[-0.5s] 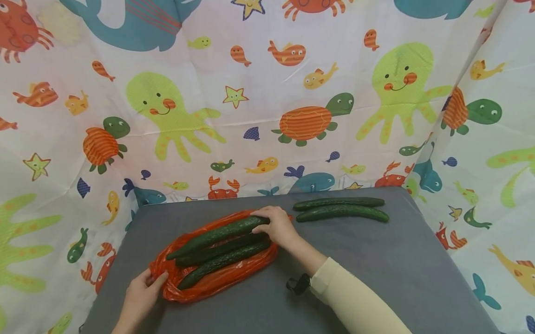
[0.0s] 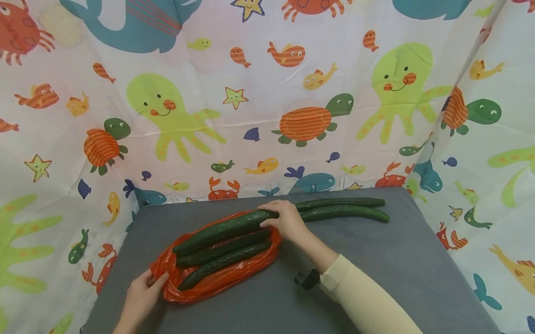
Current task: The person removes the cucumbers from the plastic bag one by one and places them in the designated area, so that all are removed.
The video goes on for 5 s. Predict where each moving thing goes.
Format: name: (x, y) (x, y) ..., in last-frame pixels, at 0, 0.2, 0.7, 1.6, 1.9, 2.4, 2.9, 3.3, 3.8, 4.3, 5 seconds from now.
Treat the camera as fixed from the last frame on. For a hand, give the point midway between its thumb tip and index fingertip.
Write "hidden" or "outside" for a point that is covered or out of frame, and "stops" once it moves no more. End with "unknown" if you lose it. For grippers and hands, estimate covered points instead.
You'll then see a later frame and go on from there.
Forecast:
dark green cucumber: (227, 228) (232, 225) (246, 218) (279, 210) (292, 210) (312, 210) (330, 207) (345, 210) (348, 218) (348, 223) (349, 223)
right hand: (261, 215) (266, 213) (281, 208) (312, 205) (323, 206) (342, 208) (359, 208) (372, 212) (374, 220) stops

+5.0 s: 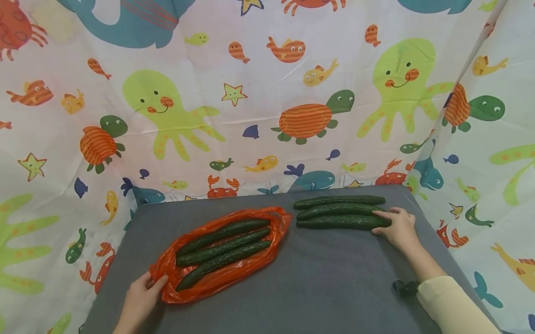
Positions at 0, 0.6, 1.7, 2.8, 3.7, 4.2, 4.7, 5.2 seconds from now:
right hand: (373, 220) (361, 208) (308, 208) (261, 220) (247, 240) (249, 247) stops

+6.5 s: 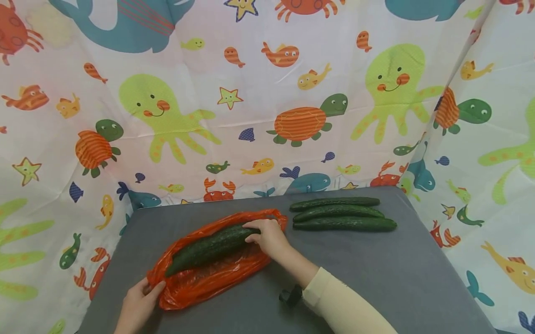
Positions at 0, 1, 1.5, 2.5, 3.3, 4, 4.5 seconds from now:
dark green cucumber: (212, 244) (231, 228) (251, 219) (283, 214) (306, 216) (325, 221) (337, 222)
right hand: (246, 230) (271, 216) (287, 213) (314, 212) (334, 214) (349, 220) (362, 222)

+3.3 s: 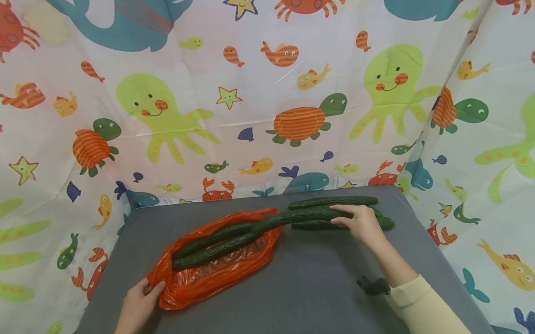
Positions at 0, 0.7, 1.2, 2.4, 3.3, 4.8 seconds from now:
dark green cucumber: (305, 214) (323, 220) (335, 220) (342, 231) stops
right hand: (332, 213) (347, 219) (360, 221) (365, 232) (363, 224) (308, 210)

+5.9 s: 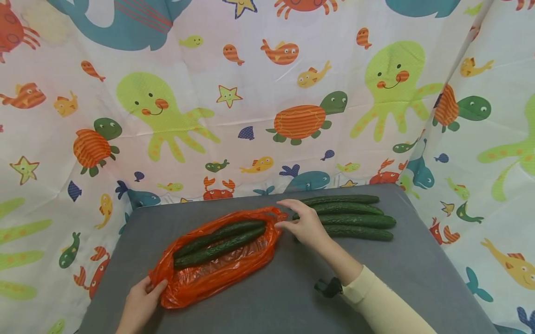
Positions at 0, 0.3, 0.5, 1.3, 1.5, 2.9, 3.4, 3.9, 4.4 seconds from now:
right hand: (278, 213) (265, 216) (255, 220) (237, 229) (236, 233) (242, 242) (240, 241) (242, 235) (241, 230)

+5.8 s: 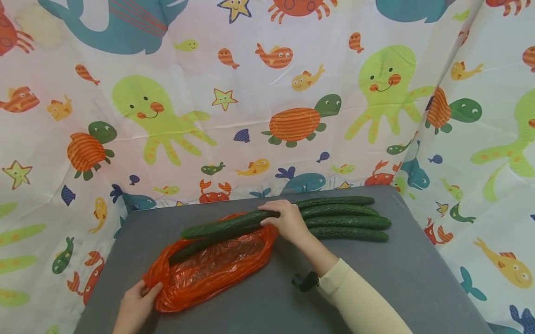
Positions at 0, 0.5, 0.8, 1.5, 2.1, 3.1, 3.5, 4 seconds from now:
dark green cucumber: (232, 225) (247, 219) (257, 217) (275, 220) (293, 225) (329, 236) (335, 241) (336, 245)
right hand: (262, 214) (276, 212) (284, 211) (302, 213) (320, 218) (353, 232) (357, 237) (358, 241)

